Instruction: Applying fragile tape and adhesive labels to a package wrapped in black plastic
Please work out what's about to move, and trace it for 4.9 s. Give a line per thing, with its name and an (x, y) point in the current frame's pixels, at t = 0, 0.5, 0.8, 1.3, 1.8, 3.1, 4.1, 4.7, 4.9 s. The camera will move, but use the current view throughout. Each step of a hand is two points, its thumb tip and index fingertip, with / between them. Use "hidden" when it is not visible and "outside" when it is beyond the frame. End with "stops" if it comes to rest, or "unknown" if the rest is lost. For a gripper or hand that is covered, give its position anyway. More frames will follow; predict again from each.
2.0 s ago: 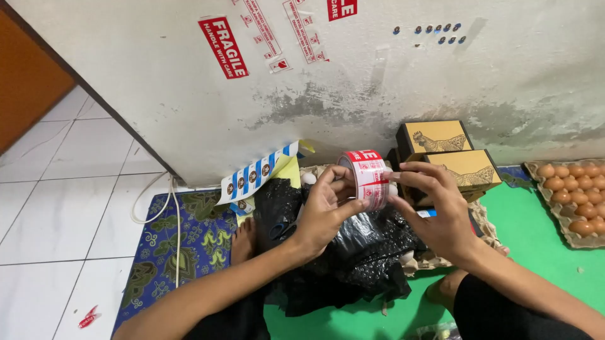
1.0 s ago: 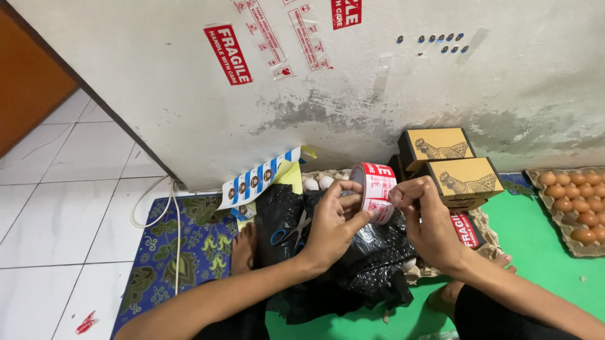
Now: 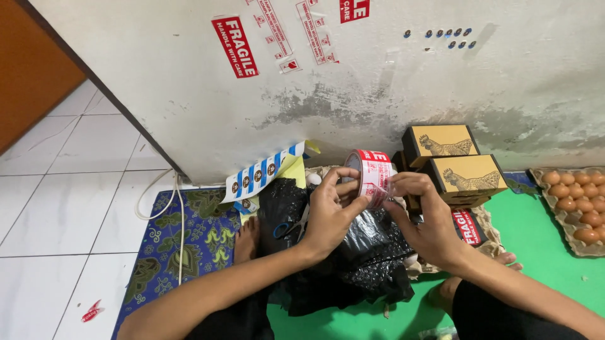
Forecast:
roll of red and white fragile tape: (370, 178) (378, 195) (385, 198) (376, 200) (372, 188) (353, 163) (372, 205) stops
left hand: (370, 199)/(362, 175) (390, 229)/(374, 175) (377, 225)/(375, 186) (382, 236)/(369, 231) (373, 221)/(360, 218) (357, 192)/(348, 198) (383, 226)/(378, 209) stops
right hand: (385, 201)/(395, 194) (401, 191)/(423, 183) (399, 195)/(424, 181) (392, 200)/(410, 196) (396, 197)/(419, 196) (399, 209)/(412, 228) (426, 178)/(464, 172) (414, 181)/(453, 164) (410, 180)/(451, 163)

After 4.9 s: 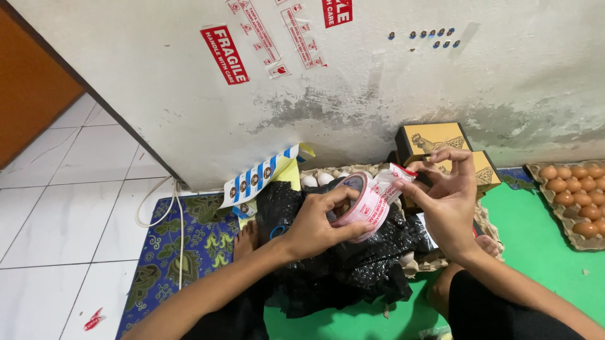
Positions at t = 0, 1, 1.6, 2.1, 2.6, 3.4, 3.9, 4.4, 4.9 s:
roll of red and white fragile tape: (360, 205) (353, 202) (344, 183) (344, 186) (339, 208) (312, 184) (318, 207) (302, 205) (302, 208)
left hand: (370, 230)/(364, 209) (364, 225)/(357, 204) (363, 200)/(351, 178) (357, 194)/(347, 191) (351, 225)/(343, 195) (330, 197)/(318, 164) (330, 230)/(317, 201) (316, 218)/(306, 194) (311, 222)/(301, 206)
right hand: (397, 180)/(436, 162) (399, 185)/(425, 159) (404, 201)/(435, 194) (408, 200)/(437, 190) (438, 185)/(469, 165) (412, 197)/(452, 180) (439, 180)/(473, 163) (414, 182)/(440, 163) (410, 186)/(436, 169)

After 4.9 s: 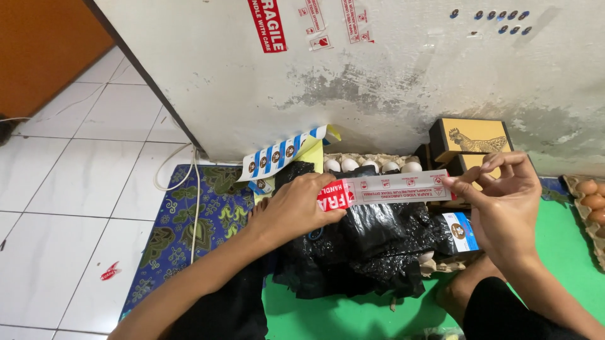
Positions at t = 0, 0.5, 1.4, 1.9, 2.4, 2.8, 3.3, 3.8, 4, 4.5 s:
roll of red and white fragile tape: (330, 196) (330, 197) (328, 196) (328, 197) (329, 197) (329, 197) (329, 197) (339, 178) (353, 180) (405, 152)
blue-handled scissors: (316, 232) (316, 232) (316, 232) (316, 232) (316, 232) (316, 232) (316, 232) (316, 232) (316, 232) (313, 217)
left hand: (338, 212)/(328, 194) (337, 212)/(328, 198) (332, 213)/(326, 196) (330, 213)/(323, 198) (330, 214)/(324, 198) (329, 214)/(324, 197) (330, 212)/(324, 196) (359, 206)/(338, 173) (373, 206)/(359, 172) (311, 216)/(304, 199)
right hand: (457, 186)/(492, 172) (460, 190)/(495, 173) (454, 190)/(489, 175) (452, 190)/(488, 175) (452, 192)/(486, 176) (450, 192)/(483, 177) (451, 192)/(482, 174) (447, 132)/(467, 109) (436, 86)/(445, 56) (470, 70)/(471, 32)

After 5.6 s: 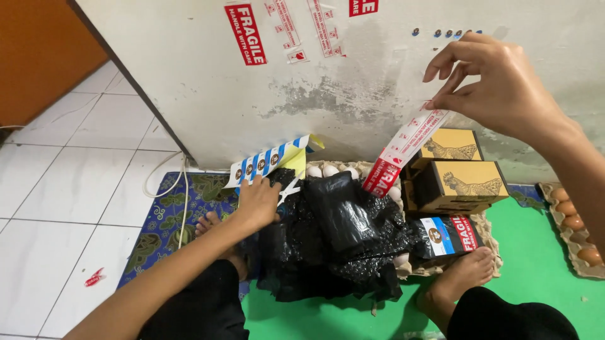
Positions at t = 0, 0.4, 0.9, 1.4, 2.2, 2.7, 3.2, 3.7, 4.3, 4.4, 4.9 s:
roll of red and white fragile tape: (381, 178) (399, 195) (394, 181) (391, 194) stops
blue-handled scissors: (283, 194) (317, 144) (352, 168) (357, 176) (376, 173) stops
left hand: (278, 218)/(273, 194) (292, 153)/(309, 139) (328, 175)/(347, 164) (334, 181)/(354, 169) (350, 168)/(375, 167) stops
right hand: (438, 106)/(436, 82) (444, 112)/(444, 88) (431, 125)/(426, 111) (427, 132)/(423, 120) (428, 137)/(419, 124) stops

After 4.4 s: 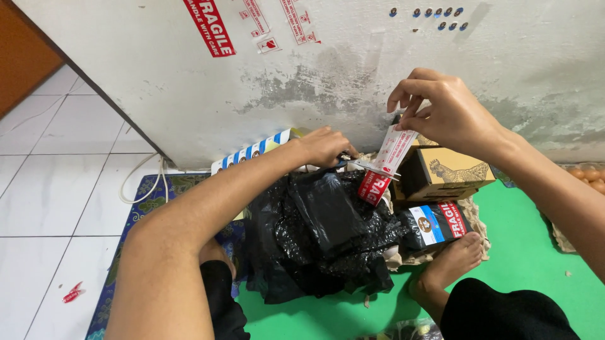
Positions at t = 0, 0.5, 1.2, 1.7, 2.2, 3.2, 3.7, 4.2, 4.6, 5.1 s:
roll of red and white fragile tape: (374, 188) (374, 186) (361, 185) stops
blue-handled scissors: (358, 163) (358, 164) (317, 145) (266, 182) (261, 180) (247, 173) stops
cut strip of printed fragile tape: hidden hidden (390, 140) (365, 151) (335, 158) (322, 172) (319, 171) (320, 175) stops
left hand: (331, 160)/(353, 158) (332, 160)/(354, 157) (317, 151)/(329, 135) (270, 199)/(268, 187) (309, 191)/(305, 159) (293, 181)/(290, 179) (288, 182)/(287, 179) (290, 184)/(289, 181) stops
right hand: (407, 125)/(395, 111) (410, 123)/(395, 112) (411, 111)/(407, 97) (384, 123)/(377, 110) (349, 132)/(348, 118) (353, 158)/(356, 141) (353, 155)/(358, 138) (353, 160)/(357, 145) (349, 164)/(351, 151) (348, 165)/(351, 152)

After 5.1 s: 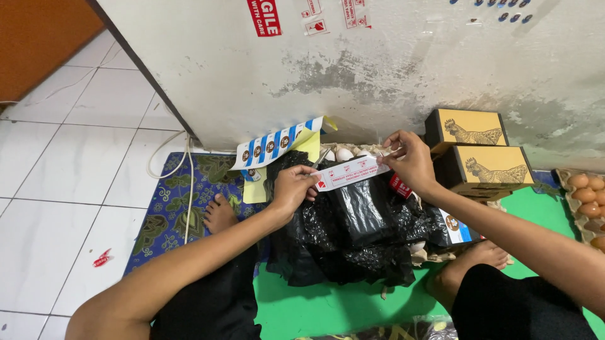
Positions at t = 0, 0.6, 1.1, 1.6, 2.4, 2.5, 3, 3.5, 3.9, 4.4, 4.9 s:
left hand: (319, 179)/(318, 174) (319, 179)/(318, 175) (318, 180)/(317, 176) (319, 180)/(317, 177) (324, 191)/(315, 180) (323, 191)/(315, 181) (320, 197)/(312, 184) (317, 202)/(318, 197) (314, 206)/(323, 204) (310, 190)/(315, 187) (280, 167)/(289, 166)
right hand: (380, 160)/(384, 147) (379, 161)/(383, 148) (378, 164)/(380, 151) (380, 165)/(380, 153) (380, 166)/(379, 156) (378, 166)/(379, 155) (377, 176)/(376, 160) (381, 176)/(376, 159) (381, 169)/(376, 147) (394, 193)/(392, 170) (416, 225)/(409, 213)

